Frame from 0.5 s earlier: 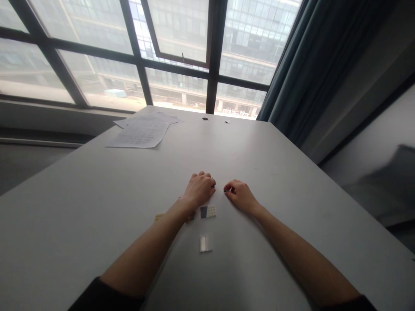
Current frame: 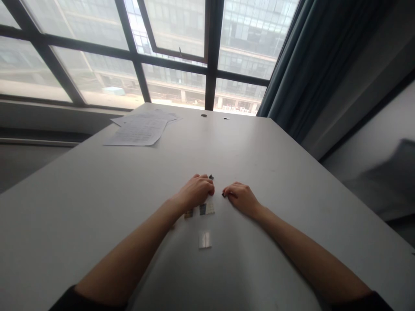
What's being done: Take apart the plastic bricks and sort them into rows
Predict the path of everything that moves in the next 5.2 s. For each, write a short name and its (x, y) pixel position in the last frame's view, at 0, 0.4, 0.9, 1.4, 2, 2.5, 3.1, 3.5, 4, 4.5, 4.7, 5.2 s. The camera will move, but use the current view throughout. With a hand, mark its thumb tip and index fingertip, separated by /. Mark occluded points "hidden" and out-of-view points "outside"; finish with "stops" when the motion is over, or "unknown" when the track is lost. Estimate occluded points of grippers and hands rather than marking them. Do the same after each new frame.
small black square brick: (211, 177) (211, 177) (211, 177) (211, 177) (211, 177) (211, 177) (211, 177) (211, 177) (218, 180) (223, 185) stops
small white brick: hidden hidden hidden hidden (206, 181) (207, 184) (207, 188) (212, 190) stops
left hand: (206, 191)/(211, 197) (211, 193)/(207, 192) (204, 196)/(206, 199) (205, 197)/(208, 198) (188, 184)/(190, 181) (193, 186)/(194, 184) (194, 186)/(198, 186) (198, 184)/(202, 182) (192, 189)/(193, 188) (158, 207)/(161, 204) (134, 202)/(136, 201) (143, 207)/(145, 206)
right hand: (229, 194)/(224, 198) (225, 196)/(225, 195) (213, 197)/(210, 196) (210, 197)/(209, 196) (209, 181)/(203, 177) (208, 183)/(201, 180) (211, 188)/(209, 188) (216, 186)/(213, 183) (218, 180)/(216, 181) (234, 187)/(231, 185) (244, 195)/(242, 197) (232, 193)/(226, 184)

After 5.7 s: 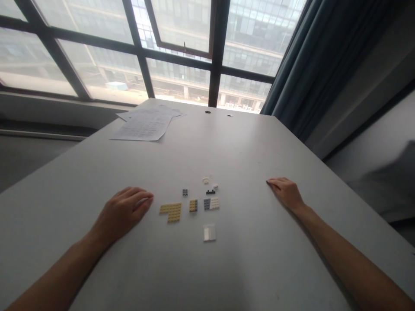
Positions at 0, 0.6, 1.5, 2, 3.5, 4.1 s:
narrow black brick piece: (211, 192) (211, 192) (209, 193) (209, 193) (268, 192) (267, 192)
small white brick: (215, 187) (215, 187) (276, 193) stops
gray and white plate group: (211, 204) (211, 204) (211, 204) (211, 204) (211, 204) (228, 203)
left hand: (150, 201)/(153, 200) (205, 193)/(207, 182) (233, 187)/(231, 166) (187, 216)/(187, 190) (209, 216)/(208, 183) (216, 248)/(213, 206)
right hand: (271, 184)/(266, 184) (225, 193)/(215, 186) (278, 199)/(273, 187) (202, 215)/(210, 191) (249, 218)/(249, 194) (227, 240)/(227, 206)

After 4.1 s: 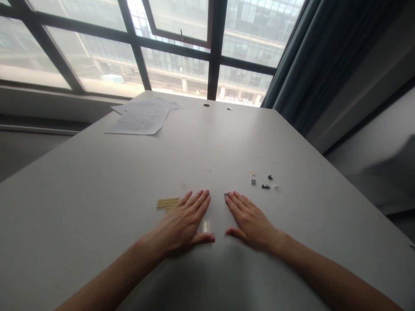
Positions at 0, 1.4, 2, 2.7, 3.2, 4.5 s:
gray and white plate group: (226, 197) (279, 198) (279, 198) (279, 198) (279, 198) hidden
tan studded plate group: (168, 204) (168, 204) (168, 204) (168, 204) (168, 204) (232, 190)
left hand: (213, 241)/(211, 200) (172, 250)/(183, 203) (283, 269)/(277, 217) (79, 174)/(112, 151) (182, 283)/(201, 222) (177, 239)/(181, 200)
right hand: (225, 233)/(225, 200) (198, 294)/(196, 229) (294, 270)/(286, 222) (335, 208)/(313, 180) (223, 286)/(203, 226) (235, 203)/(228, 174)

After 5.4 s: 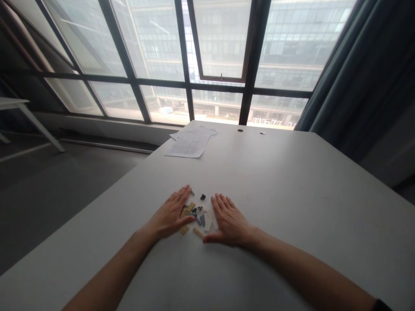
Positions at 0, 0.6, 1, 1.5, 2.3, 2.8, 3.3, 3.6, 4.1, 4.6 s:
smooth white tile group: (207, 223) (194, 216) (185, 212) (185, 212) (191, 214) hidden hidden hidden hidden hidden
tan studded plate group: (188, 216) (176, 219) (168, 222) (168, 222) hidden hidden (234, 209) (232, 207) (238, 205) (238, 205)
left hand: (195, 219)/(193, 191) (183, 202)/(185, 192) (139, 183)/(159, 177) outside/(254, 253) (191, 227)/(195, 199) (251, 215)/(256, 200) (234, 216)/(236, 200) (227, 213)/(227, 200) (228, 205)/(226, 200) (234, 212)/(231, 200)
right hand: (204, 245)/(212, 198) (164, 228)/(175, 194) (258, 195)/(240, 194) outside/(263, 257) (272, 274)/(263, 250) (242, 233)/(250, 196) (234, 218)/(235, 192) (241, 217)/(242, 194) (251, 210)/(251, 200) (252, 210)/(250, 202)

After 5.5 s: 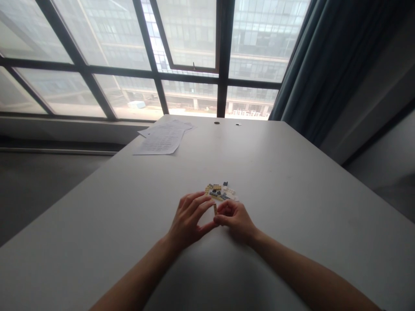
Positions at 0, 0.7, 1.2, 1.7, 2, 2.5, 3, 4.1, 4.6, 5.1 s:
long tan strip: (215, 210) (207, 213) (201, 220) (200, 219) (201, 219) (201, 219) (201, 220) (202, 219) (191, 198) (198, 220)
long tan strip: hidden hidden hidden hidden (218, 202) (218, 201) (206, 221) (205, 219) (192, 199) (201, 220)
left hand: (216, 220)/(214, 205) (209, 222)/(209, 205) (200, 233)/(202, 209) (200, 228)/(201, 212) (201, 231)/(202, 211) (202, 231)/(201, 211) (202, 232)/(202, 212) (204, 232)/(205, 210) (189, 201)/(200, 199) (200, 230)/(203, 214)
right hand: (215, 220)/(219, 213) (217, 212)/(215, 207) (228, 206)/(222, 196) (226, 199)/(217, 200) (222, 206)/(217, 200) (219, 208)/(215, 196) (207, 234)/(205, 215) (210, 223)/(208, 211) (217, 206)/(216, 199) (220, 200)/(219, 193)

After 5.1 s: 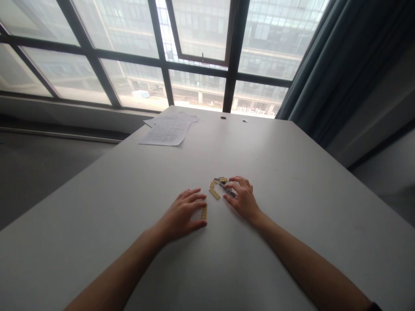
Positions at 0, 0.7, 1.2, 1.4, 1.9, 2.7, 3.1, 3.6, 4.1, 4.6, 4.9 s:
tan studded plate group: (214, 192) (214, 192) (214, 193) (214, 190) (218, 209) (210, 213) (210, 213) (210, 213) (210, 213) hidden hidden
short tan plate: hidden hidden hidden hidden (223, 179) (223, 179) (223, 179) (223, 179) (218, 191) (211, 206) (211, 209)
left hand: (204, 223)/(208, 207) (205, 226)/(208, 206) (205, 225)/(208, 206) (205, 225)/(208, 206) (205, 225)/(208, 206) (205, 222)/(209, 206) (206, 223)/(209, 204) (206, 223)/(208, 201) (205, 222)/(209, 202) (216, 210)/(215, 198) (217, 214)/(215, 201)
right hand: (225, 195)/(224, 188) (230, 186)/(220, 180) (219, 199)/(209, 189) (215, 198)/(210, 187) (218, 218)/(216, 201) (210, 223)/(210, 207) (210, 223)/(210, 204) (236, 185)/(232, 179) (227, 180)/(220, 182) (215, 210)/(213, 196) (217, 210)/(213, 198)

